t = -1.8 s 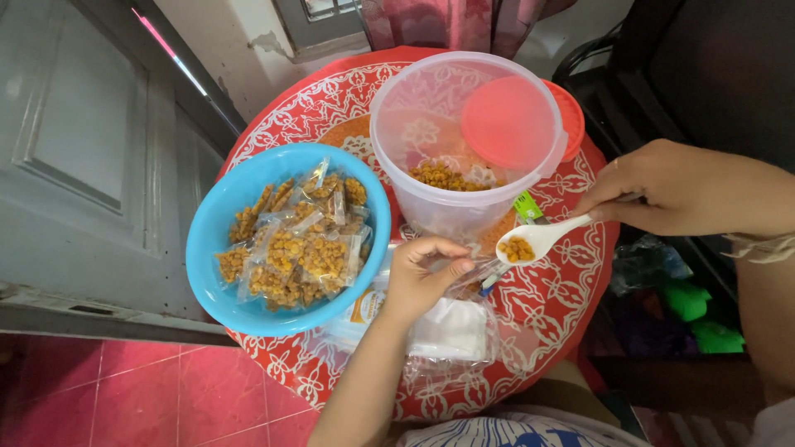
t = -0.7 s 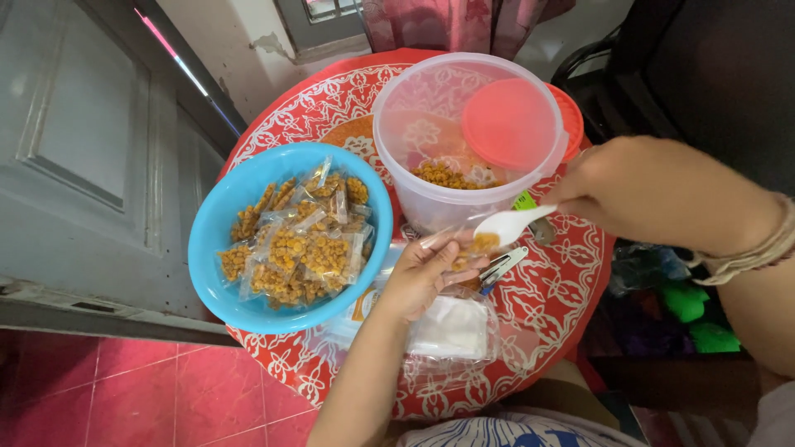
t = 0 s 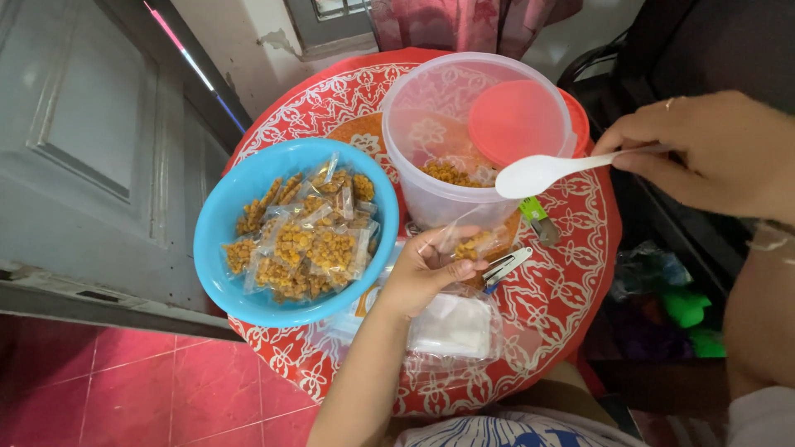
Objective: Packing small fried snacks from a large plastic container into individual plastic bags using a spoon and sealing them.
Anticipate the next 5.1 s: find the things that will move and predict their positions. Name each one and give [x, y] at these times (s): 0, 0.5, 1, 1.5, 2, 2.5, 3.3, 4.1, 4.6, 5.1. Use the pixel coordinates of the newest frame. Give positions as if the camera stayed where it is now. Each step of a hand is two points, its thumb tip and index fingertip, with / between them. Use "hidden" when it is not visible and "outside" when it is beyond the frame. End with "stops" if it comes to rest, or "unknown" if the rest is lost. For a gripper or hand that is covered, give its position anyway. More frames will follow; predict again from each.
white plastic spoon: [565, 168] [514, 231] [529, 167] [570, 195] [508, 231] [527, 207] [492, 180] [516, 129] [544, 131] [523, 214]
small clear plastic snack bag: [475, 241] [468, 245] [462, 238] [470, 239] [462, 248] [460, 247] [447, 232] [461, 241] stops
left hand: [472, 266]/[477, 231] [479, 272]/[482, 237] [463, 261]/[467, 229] [474, 270]/[477, 232] [479, 273]/[478, 229] [476, 271]/[477, 240] [458, 251]/[455, 223] [462, 258]/[465, 230] [460, 255]/[463, 230] [468, 264]/[469, 231]
right hand: [624, 156]/[597, 154] [513, 253]/[519, 250] [518, 196]/[534, 203] [609, 199]/[599, 198] [546, 236]/[558, 236] [568, 204]/[568, 195] [504, 168]/[499, 172] [554, 117]/[547, 111] [593, 117]/[584, 109] [568, 201]/[546, 197]

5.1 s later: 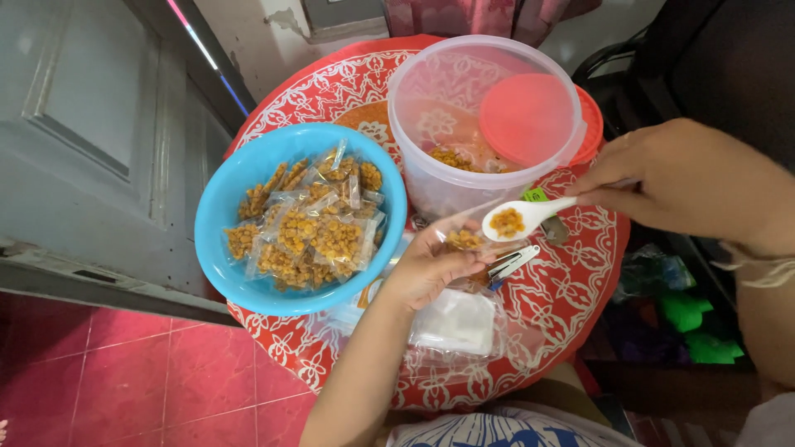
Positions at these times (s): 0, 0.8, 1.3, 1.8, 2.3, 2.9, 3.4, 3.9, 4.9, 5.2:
white plastic spoon: [538, 214] [524, 209] [516, 221] [523, 216] [534, 226] [537, 221] [523, 221] [579, 156] [509, 166] [509, 166]
small clear plastic snack bag: [470, 232] [472, 238] [480, 247] [488, 243] [486, 250] [481, 245] [480, 246] [479, 235] [484, 242] [484, 242]
left hand: [477, 262]/[478, 228] [484, 268]/[487, 228] [488, 267]/[491, 246] [481, 259]/[486, 240] [490, 275]/[492, 236] [492, 273]/[491, 234] [491, 268]/[490, 241] [489, 262]/[488, 232] [479, 239]/[478, 222] [478, 237]/[473, 229]
right hand: [587, 202]/[564, 197] [580, 199]/[558, 189] [559, 206]/[576, 224] [569, 212]/[557, 203] [583, 206]/[594, 226] [588, 205]/[574, 209] [573, 213]/[558, 205] [624, 152]/[621, 141] [504, 237]/[504, 221] [490, 221]/[483, 227]

